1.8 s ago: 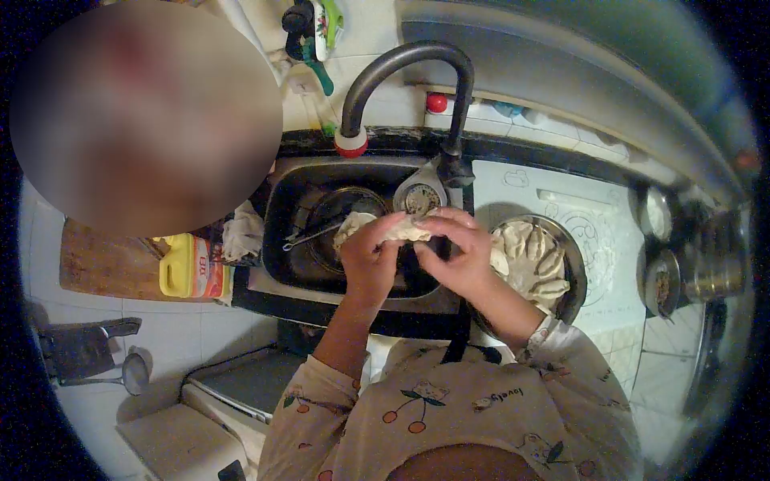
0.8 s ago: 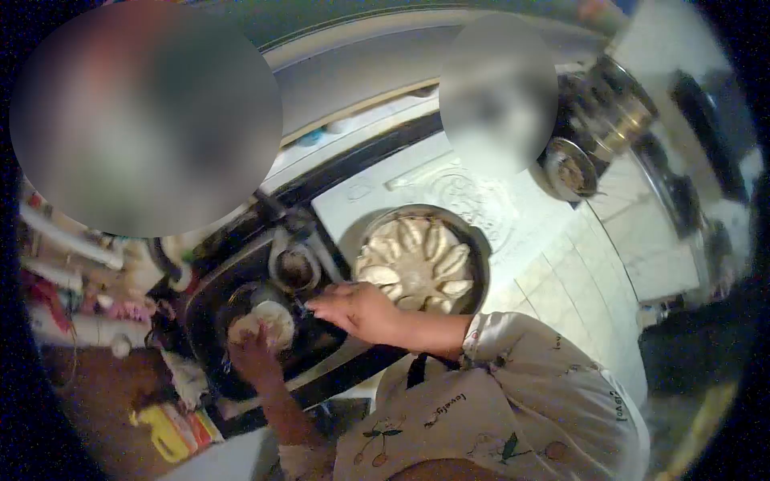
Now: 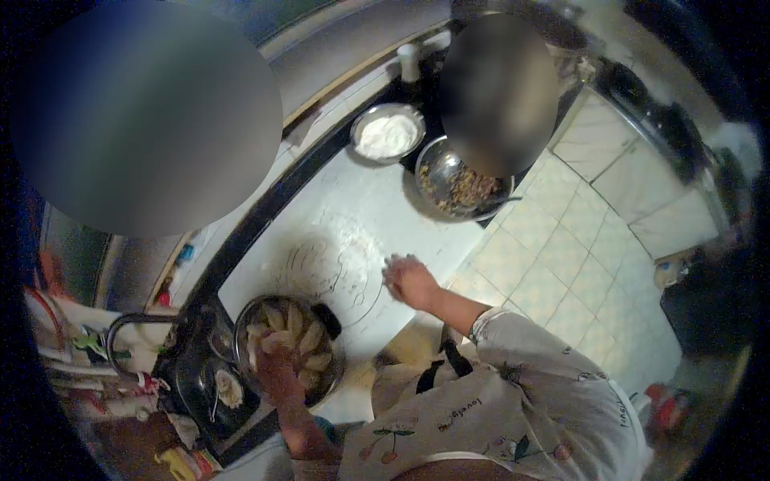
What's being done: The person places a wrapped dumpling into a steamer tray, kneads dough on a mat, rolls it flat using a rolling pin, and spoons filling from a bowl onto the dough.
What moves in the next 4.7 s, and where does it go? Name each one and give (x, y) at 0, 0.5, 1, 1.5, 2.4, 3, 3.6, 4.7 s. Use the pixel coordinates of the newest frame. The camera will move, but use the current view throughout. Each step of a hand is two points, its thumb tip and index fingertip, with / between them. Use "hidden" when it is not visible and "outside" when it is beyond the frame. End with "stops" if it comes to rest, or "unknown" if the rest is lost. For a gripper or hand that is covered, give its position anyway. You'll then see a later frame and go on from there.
small lump of white dough: (276, 343) (336, 265) (461, 192) (584, 137) (570, 72) (572, 76) (571, 84) (561, 80)
glass pot lid with metal knob: hidden hidden (580, 53) (562, 51) (589, 38) (575, 55) stops
left hand: (280, 344)/(273, 333) (346, 265)/(338, 259) (458, 187)/(461, 190) (587, 137)/(579, 135) (572, 71)/(565, 71) (573, 75)/(566, 75) (573, 82)/(565, 83) (563, 76)/(556, 79)
right hand: (390, 281)/(385, 269) (487, 237)/(481, 226) (603, 151)/(602, 145) (561, 68)/(559, 60) (595, 35)/(591, 29) (583, 48)/(576, 41) (554, 71)/(544, 64) (544, 63)/(534, 62)

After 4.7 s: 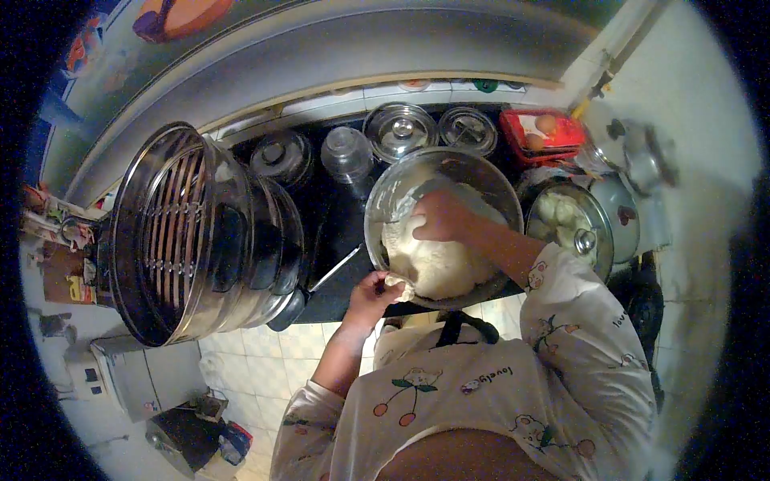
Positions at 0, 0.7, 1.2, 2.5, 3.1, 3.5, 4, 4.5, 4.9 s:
small lump of white dough: (398, 286) (402, 291) (399, 290) (347, 338) (190, 378) (143, 324) (157, 275) (157, 271) (158, 268)
chunk of soft dough: hidden (420, 217) (422, 196) hidden hidden hidden hidden hidden hidden
left hand: (402, 285)/(396, 276) (404, 285)/(398, 279) (403, 288)/(397, 280) (352, 363)/(343, 327) (196, 385)/(187, 374) (145, 332)/(145, 324) (160, 280)/(162, 283) stops
right hand: (417, 237)/(416, 219) (419, 228)/(416, 210) (425, 217)/(420, 187) (358, 342)/(350, 318) (190, 387)/(188, 365) (142, 326)/(141, 313) (155, 271)/(152, 264) (151, 260)/(154, 267) (152, 245)/(157, 244)

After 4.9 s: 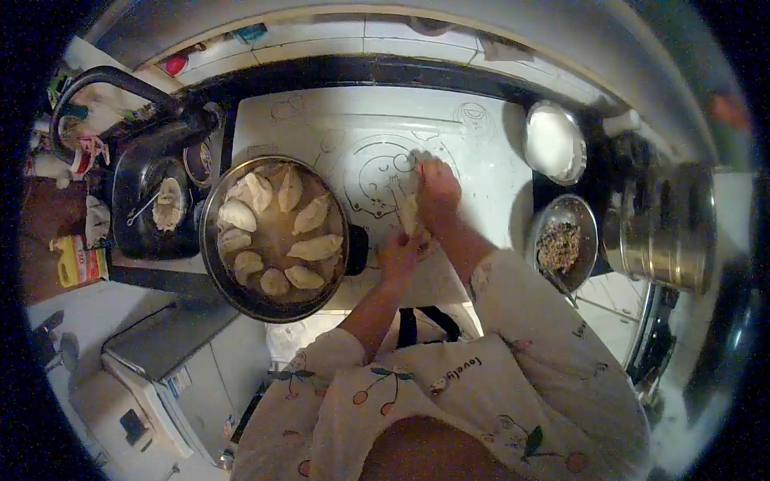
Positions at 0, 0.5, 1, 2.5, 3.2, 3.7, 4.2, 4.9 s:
small lump of white dough: (410, 214) (402, 224) (399, 228) hidden (413, 233) (397, 233) stops
left hand: (419, 234)/(415, 238) (414, 231)/(415, 232) (414, 229)/(410, 229) (433, 248)/(431, 239) (425, 245)/(416, 241) (420, 244)/(410, 242) (417, 241)/(415, 239) (407, 244)/(407, 242)
right hand: (419, 170)/(423, 169) (402, 189)/(407, 194) (402, 208)/(409, 202) (417, 202)/(418, 209) (410, 202)/(418, 214) (397, 216)/(407, 225) (397, 213)/(409, 220) (390, 207)/(403, 218)

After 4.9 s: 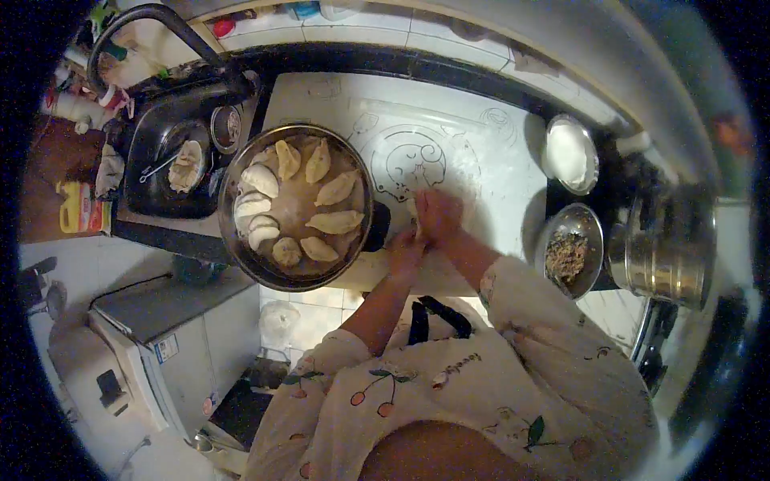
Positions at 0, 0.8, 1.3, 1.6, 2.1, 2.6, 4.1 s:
small lump of white dough: (416, 220) (412, 216) (401, 200) (406, 215) (458, 230) (465, 231) hidden
left hand: (422, 235)/(422, 233) (422, 225)/(423, 225) (404, 223)/(417, 215) (400, 224)/(418, 216) (459, 240)/(442, 202) (461, 228)/(446, 189) (428, 278)/(444, 252)
right hand: (414, 191)/(424, 205) (404, 174)/(411, 185) (405, 183)/(409, 174) (417, 220)/(413, 191) (479, 233)/(486, 206) (485, 237)/(496, 211) (446, 166)/(451, 177)

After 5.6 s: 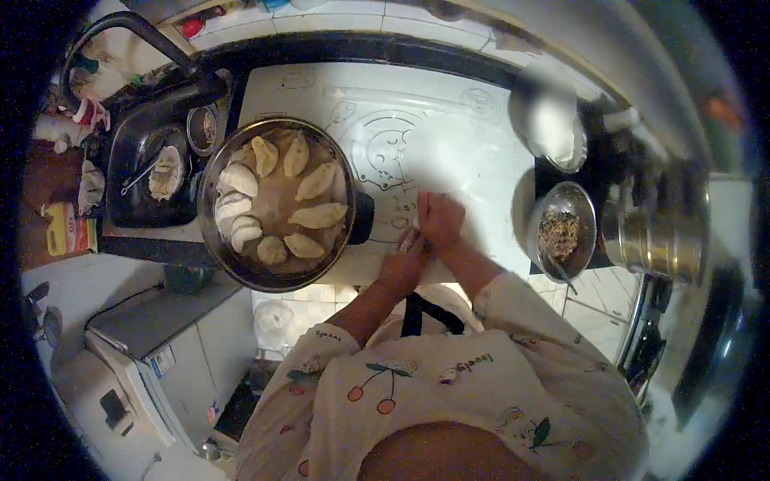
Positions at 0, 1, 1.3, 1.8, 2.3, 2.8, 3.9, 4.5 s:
small lump of white dough: (416, 226) (409, 246) (418, 227) (444, 220) (444, 210) (444, 199) (478, 220) (461, 203)
left hand: (421, 260)/(430, 239) (413, 279)/(421, 255) (417, 272)/(421, 249) (457, 266)/(452, 224) (462, 151)/(460, 116) (458, 251)/(448, 209) (469, 245)/(464, 205) (443, 214)/(441, 190)
right hand: (418, 194)/(425, 198) (411, 209)/(420, 220) (420, 188)/(421, 181) (446, 260)/(457, 227) (453, 137)/(468, 113) (449, 246)/(462, 209) (497, 223)/(501, 201) (489, 222)/(495, 199)

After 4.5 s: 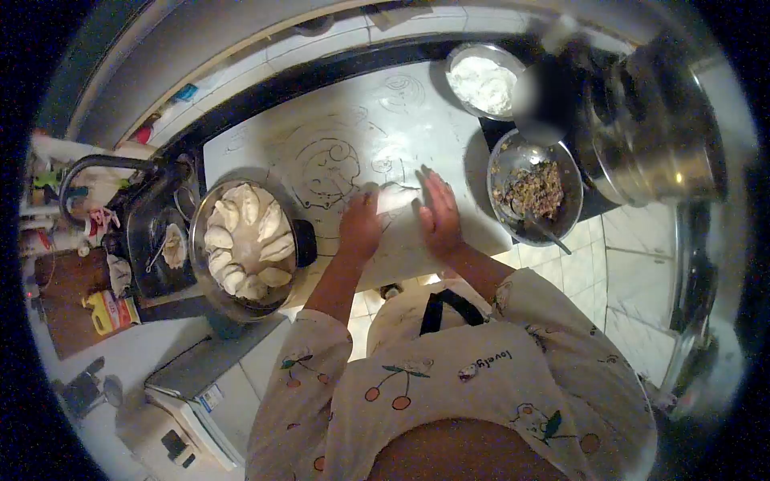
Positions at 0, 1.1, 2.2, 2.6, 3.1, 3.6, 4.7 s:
small lump of white dough: (395, 197) (378, 217) (365, 232) (366, 231) (362, 229) (359, 233) (426, 184)
left hand: (385, 212)/(376, 190) (381, 222)/(376, 224) (373, 236)/(372, 237) (380, 236)/(378, 234) (383, 232)/(382, 228) (374, 245)/(378, 238) (421, 212)/(424, 189)
right hand: (425, 207)/(428, 180) (372, 185)/(385, 205) (348, 184)/(365, 194) (354, 208)/(371, 218) (347, 211)/(366, 221) (353, 222)/(367, 225) (457, 238)/(458, 213)

